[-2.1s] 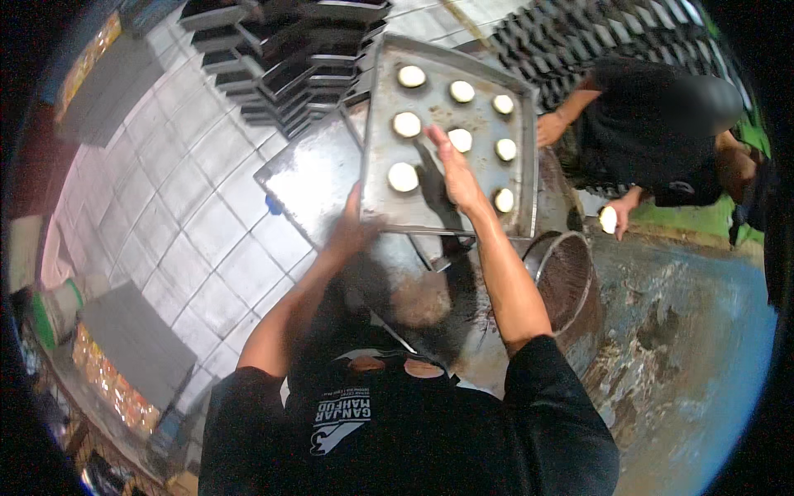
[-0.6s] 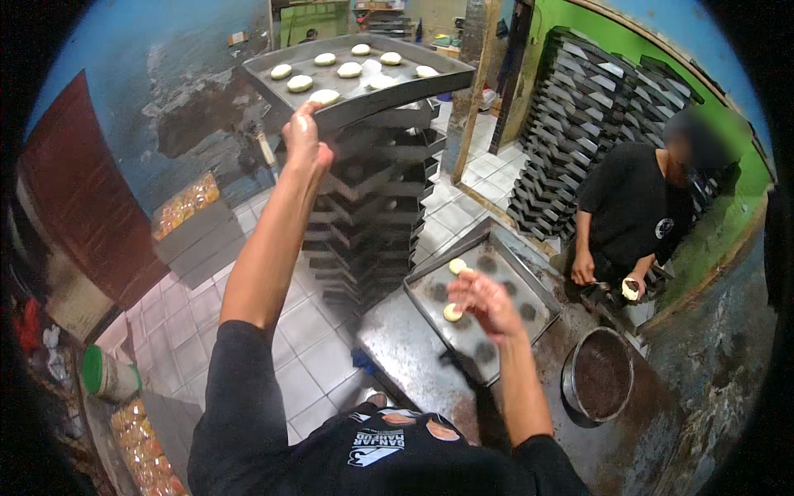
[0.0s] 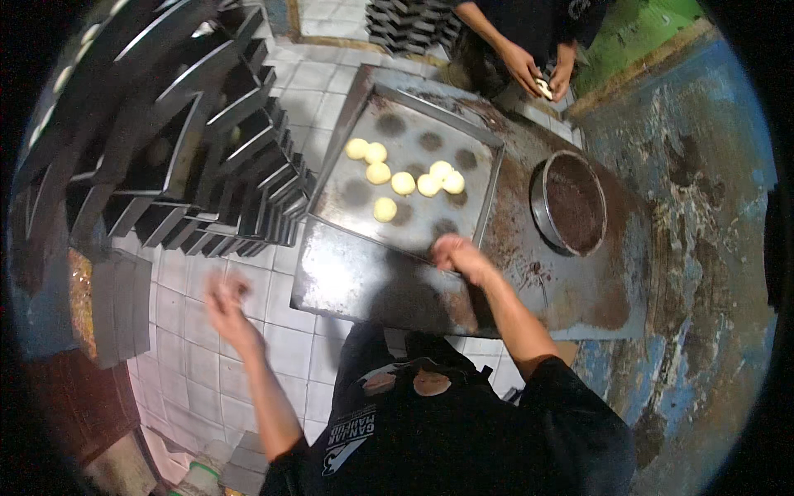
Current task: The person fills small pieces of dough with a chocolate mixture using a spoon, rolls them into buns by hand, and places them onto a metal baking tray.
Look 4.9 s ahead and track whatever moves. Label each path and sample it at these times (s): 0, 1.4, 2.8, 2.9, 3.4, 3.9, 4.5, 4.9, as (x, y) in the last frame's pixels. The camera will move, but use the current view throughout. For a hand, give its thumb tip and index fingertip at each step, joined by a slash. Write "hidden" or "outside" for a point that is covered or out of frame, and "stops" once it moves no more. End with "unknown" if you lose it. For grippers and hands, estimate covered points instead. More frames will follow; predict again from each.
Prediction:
metal spoon: hidden (545, 289) (535, 259) (527, 275) (540, 287) stops
pale dough ball: (453, 182) (486, 331) (517, 233) (502, 235) (538, 301) (524, 344) (466, 309) (460, 269)
left hand: (222, 285)/(213, 270) (493, 339)/(494, 329) (521, 237)/(519, 221) (515, 238)/(507, 229) (560, 315)/(551, 303) (541, 348)/(538, 318) (474, 303)/(464, 285) (362, 309)/(352, 295)
right hand: (442, 246)/(434, 247) (500, 343)/(497, 338) (542, 278)/(544, 266) (536, 291)/(536, 280) (569, 316)/(576, 299) (545, 357)/(542, 350) (475, 302)/(461, 302) (436, 233)/(442, 213)

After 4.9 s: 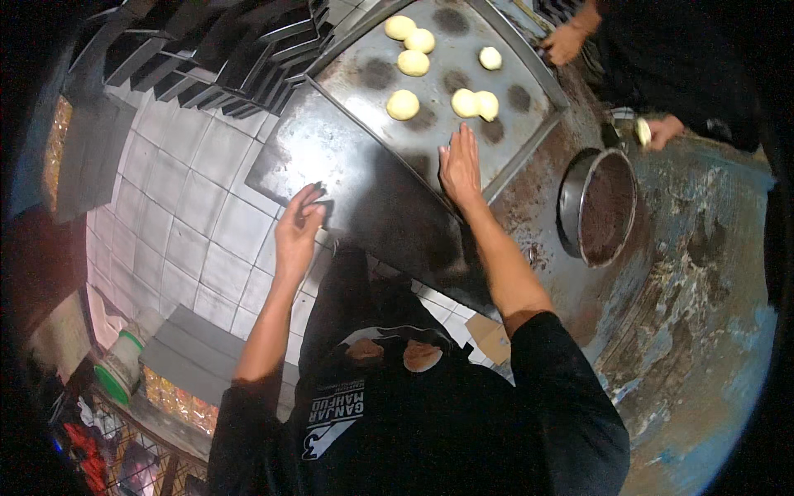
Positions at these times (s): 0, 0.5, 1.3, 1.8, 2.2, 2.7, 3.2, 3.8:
metal spoon: (532, 255) (532, 255) (532, 255) (524, 243) (556, 227) (570, 183) (537, 246) hidden
pale dough ball: (459, 201) (464, 143) stops
pale dough ball: (402, 104) (407, 105) (507, 338) (526, 285) (556, 201) (556, 165) (528, 179) (546, 301)
left hand: (320, 208)/(314, 186) (343, 200)/(342, 184) (503, 286)/(498, 284) (510, 288)/(520, 264) (538, 217)/(544, 187) (543, 178)/(546, 155) (521, 184)/(521, 163) (544, 312)/(540, 299)
right hand: (440, 148)/(455, 129) (406, 104)/(417, 101) (516, 324)/(517, 310) (519, 254)/(521, 249) (548, 233)/(543, 232) (570, 193)/(561, 192) (525, 258)/(532, 244) (539, 308)/(563, 295)

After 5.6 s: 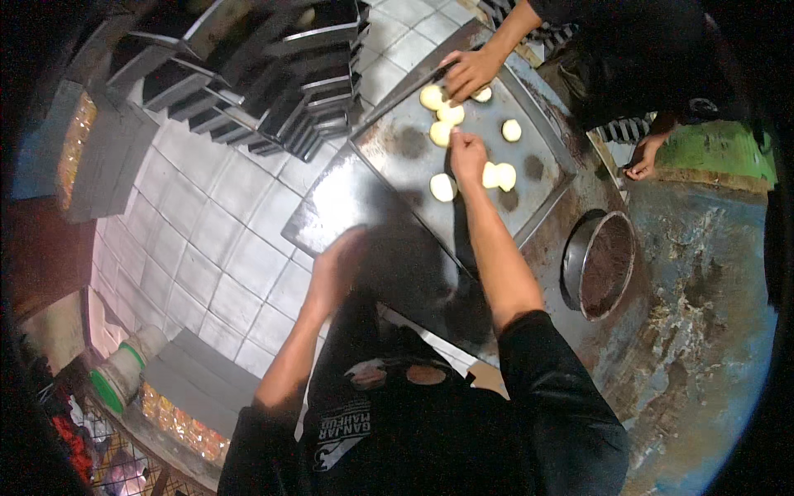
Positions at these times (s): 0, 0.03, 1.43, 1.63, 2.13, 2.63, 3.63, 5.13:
metal spoon: hidden hidden (524, 302) (516, 297) (476, 290) (513, 304) (565, 259) hidden
pale dough ball: (442, 133) (462, 137) (511, 335) (536, 300) (558, 242) (550, 260) (557, 248) (547, 378)
left hand: (351, 243)/(360, 229) (359, 244)/(367, 230) (495, 338)/(505, 309) (519, 308)/(524, 277) (540, 254)/(545, 216) (532, 269)/(540, 227) (544, 258)/(548, 236) (546, 373)/(550, 356)
right hand: (452, 131)/(455, 141) (452, 131)/(456, 140) (516, 306)/(517, 302) (505, 304)/(504, 302) (476, 307)/(478, 307) (513, 310)/(509, 310) (564, 272)/(561, 273) (540, 363)/(543, 355)

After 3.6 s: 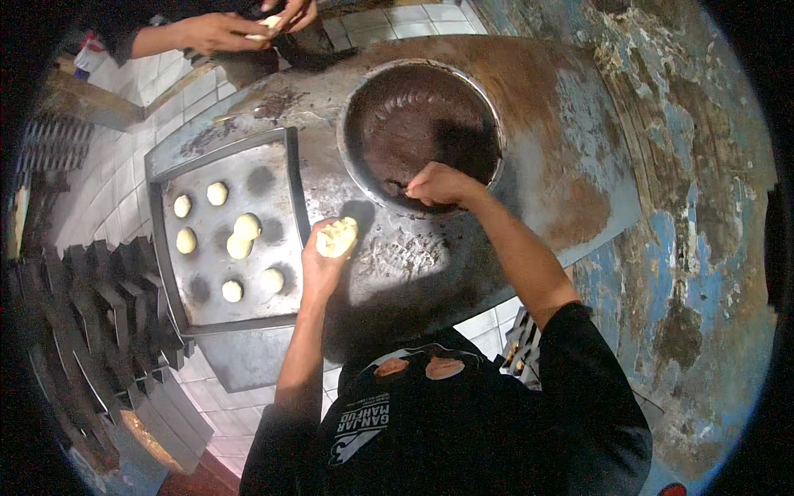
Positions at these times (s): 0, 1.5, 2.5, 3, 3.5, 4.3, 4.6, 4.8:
metal spoon: (401, 188) hidden hidden hidden hidden (439, 279) stops
pale dough ball: (336, 237) (461, 339) (255, 371) (207, 295) stops
pale dough ball: (186, 241) (186, 241) (186, 241) (186, 241) (196, 255) (379, 374) (423, 374) (426, 363)
left hand: (355, 241)/(338, 220) (473, 336)/(463, 313) (233, 365)/(251, 334) (218, 353)/(212, 336) (243, 386)/(242, 370) (347, 344)/(364, 336) (410, 355)/(401, 340) (422, 358)/(422, 345)
right hand: (416, 197)/(418, 198) (463, 325)/(457, 317) (257, 376)/(259, 359) (211, 295)/(211, 277) (197, 242)/(198, 227) (373, 359)/(371, 340) (423, 362)/(419, 350) (427, 324)/(422, 323)

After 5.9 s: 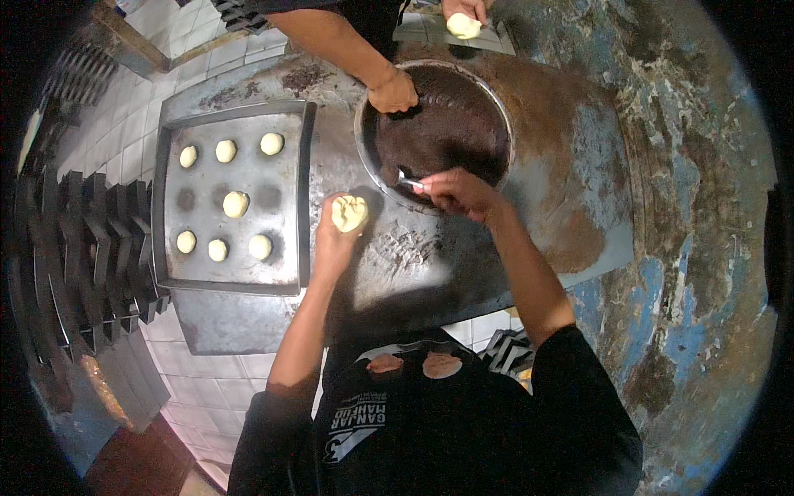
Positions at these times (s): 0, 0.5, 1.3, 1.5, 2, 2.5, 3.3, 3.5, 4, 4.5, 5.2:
metal spoon: (411, 181) (406, 181) (398, 234) (418, 248) hidden hidden hidden hidden hidden (408, 301) (398, 242)
pale dough ball: (350, 212) (316, 206) (365, 210) (372, 232) (422, 313) (365, 359) (193, 202) (191, 201) stops
pale dough ball: (236, 203) (236, 203) (236, 203) (236, 203) (236, 203) (236, 203) (236, 203) (236, 203) (260, 232) (356, 340) (349, 299)
left hand: (365, 218)/(349, 196) (331, 209)/(323, 198) (369, 206)/(359, 198) (379, 243)/(371, 221) (439, 296)/(438, 286) (386, 341)/(384, 315) (204, 337)/(202, 323) (203, 355)/(205, 345) (233, 307)/(236, 295) (329, 311)/(348, 304) (360, 308)/(347, 271)
right hand: (421, 191)/(420, 200) (416, 203)/(414, 198) (410, 262)/(404, 244) (421, 261)/(417, 242) (443, 302)/(449, 276) (395, 363)/(388, 347) (198, 200)/(198, 178) (200, 196)/(197, 176) (274, 221)/(276, 207) (358, 329)/(358, 310) (395, 259)/(395, 254)

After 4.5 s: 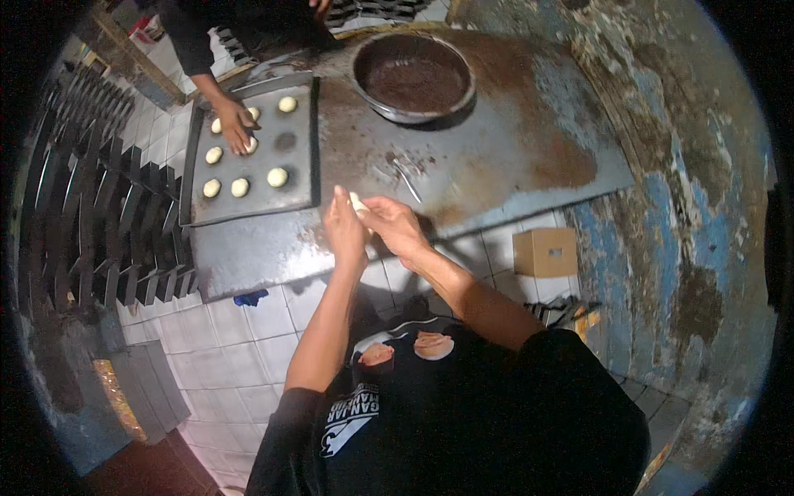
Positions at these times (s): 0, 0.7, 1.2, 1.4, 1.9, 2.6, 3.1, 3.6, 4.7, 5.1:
metal baking tray with dark spots: (251, 150) (251, 150) (251, 150) (251, 150) (251, 150) (251, 150) (251, 150) (251, 150) (263, 202) (205, 289)
metal spoon: (406, 180) (400, 179) (399, 128) (390, 115) (399, 180) (414, 174) (414, 174) (414, 174) (414, 174) hidden
pale dough ball: (357, 203) (350, 183) (338, 124) (341, 122) (345, 145) (407, 207) (356, 227) (296, 143) (324, 167) (324, 167)
left hand: (334, 190)/(353, 196) (365, 203)/(351, 177) (352, 138)/(336, 116) (355, 132)/(343, 120) (357, 152)/(348, 141) (424, 195)/(412, 178) (337, 206)/(353, 193) (240, 207)/(234, 199) (218, 282)/(215, 267) (179, 395)/(164, 365)
right hand: (362, 210)/(363, 201) (399, 189)/(398, 188) (401, 125)/(399, 128) (397, 110)/(394, 119) (404, 175)/(402, 168) (426, 201)/(425, 186) (353, 231)/(358, 204) (285, 146)/(296, 141) (378, 220)/(383, 200) (386, 296)/(387, 264)

